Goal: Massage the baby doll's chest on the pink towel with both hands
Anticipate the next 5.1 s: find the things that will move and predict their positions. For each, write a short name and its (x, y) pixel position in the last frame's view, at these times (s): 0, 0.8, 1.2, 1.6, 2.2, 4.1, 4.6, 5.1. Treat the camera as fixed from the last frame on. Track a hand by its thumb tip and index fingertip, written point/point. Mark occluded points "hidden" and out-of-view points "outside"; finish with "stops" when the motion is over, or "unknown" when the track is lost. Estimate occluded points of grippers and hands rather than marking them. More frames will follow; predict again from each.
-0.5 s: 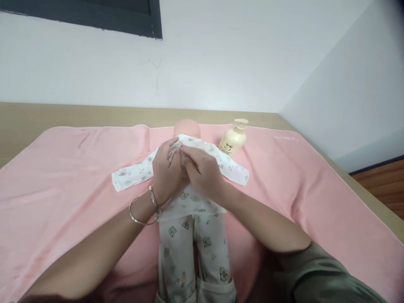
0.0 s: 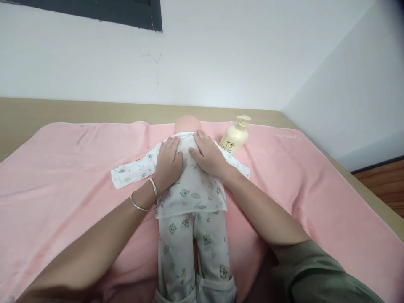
left hand: (179, 152)/(182, 139) (180, 149)/(184, 144) (180, 150)/(184, 143) (181, 148)/(180, 139) (203, 108)/(214, 111) unknown
right hand: (190, 148)/(193, 135) (184, 164)/(185, 147) (190, 150)/(195, 136) (187, 154)/(184, 141) (232, 114)/(234, 92) unknown

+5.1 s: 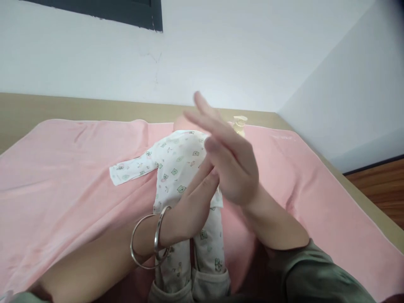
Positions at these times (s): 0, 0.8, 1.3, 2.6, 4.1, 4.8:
left hand: (211, 149)/(218, 157) (177, 146)/(183, 139) (175, 146)/(180, 142) (186, 155)/(188, 156) (180, 145)/(178, 152) (182, 150)/(184, 159)
right hand: (211, 128)/(176, 112) (185, 153)/(185, 138) (186, 151)/(184, 138) (194, 144)/(194, 142) (184, 156)/(195, 144) (194, 142)/(199, 142)

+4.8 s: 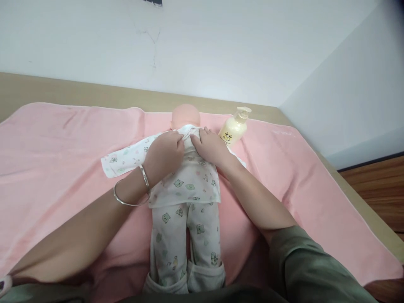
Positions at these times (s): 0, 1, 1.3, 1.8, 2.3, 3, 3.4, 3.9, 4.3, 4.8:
left hand: (180, 141)/(181, 151) (182, 142)/(179, 145) (183, 140)/(181, 145) (183, 141)/(179, 150) (181, 137)/(176, 145) (177, 134)/(174, 144) (182, 141)/(181, 146) (183, 143)/(180, 146) (175, 137)/(174, 145) (183, 146)/(186, 146)
right hand: (192, 134)/(197, 134) (191, 133)/(194, 136) (190, 141)/(194, 142) (198, 127)/(199, 135) (186, 135)/(196, 134) (188, 139)/(195, 144) (189, 135)/(194, 141) (190, 136)/(194, 144) (184, 151)/(193, 137) (190, 138)/(192, 137)

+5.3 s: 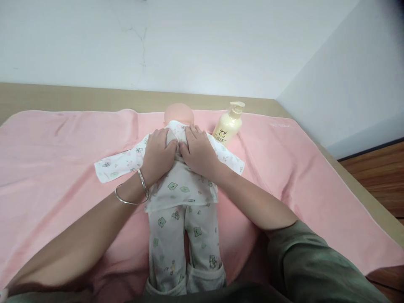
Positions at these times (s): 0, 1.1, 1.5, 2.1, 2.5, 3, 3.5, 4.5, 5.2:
left hand: (173, 142)/(171, 143) (171, 141)/(174, 141) (174, 144)/(177, 144) (171, 139)/(173, 147) (175, 141)/(175, 149) (175, 141)/(174, 148) (171, 134)/(172, 141) (174, 136)/(174, 134) (175, 143)/(176, 134)
right hand: (182, 142)/(185, 129) (180, 146)/(184, 131) (184, 137)/(189, 131) (182, 145)/(184, 141) (184, 144)/(185, 143) (184, 136)/(188, 132) (181, 143)/(184, 140) (181, 140)/(184, 133) (181, 138)/(185, 128)

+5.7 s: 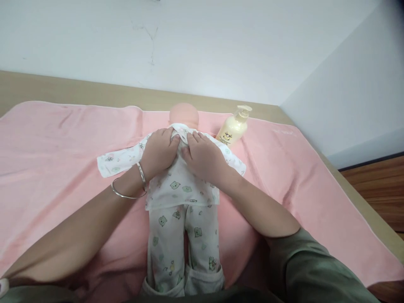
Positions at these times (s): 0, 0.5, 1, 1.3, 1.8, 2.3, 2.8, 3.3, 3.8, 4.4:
left hand: (177, 136)/(178, 140) (175, 135)/(175, 143) (180, 141)/(181, 142) (177, 137)/(177, 143) (175, 137)/(178, 139) (176, 138)/(175, 130) (176, 137)/(176, 130) (178, 139)/(178, 130) (175, 137)/(176, 140) (177, 135)/(178, 143)
right hand: (185, 146)/(187, 137) (184, 145)/(189, 131) (188, 138)/(191, 130) (183, 145)/(186, 130) (184, 149)/(185, 132) (187, 140)/(190, 127) (185, 139)/(189, 125) (185, 140)/(190, 123) (185, 144)/(187, 134) (183, 144)/(186, 130)

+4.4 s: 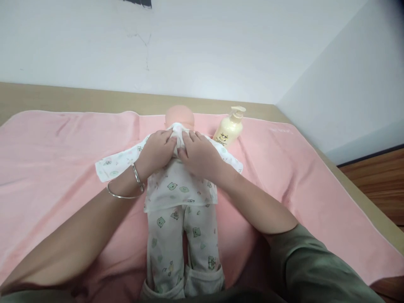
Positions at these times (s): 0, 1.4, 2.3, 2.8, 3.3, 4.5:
left hand: (173, 138)/(175, 146) (174, 141)/(175, 148) (174, 144)/(177, 151) (177, 145)/(179, 149) (173, 139)/(176, 137) (175, 141)/(174, 132)
right hand: (180, 147)/(183, 133) (181, 148)/(183, 135) (182, 142)/(186, 130) (186, 137)/(186, 133) (183, 145)/(181, 133) (184, 143)/(184, 131)

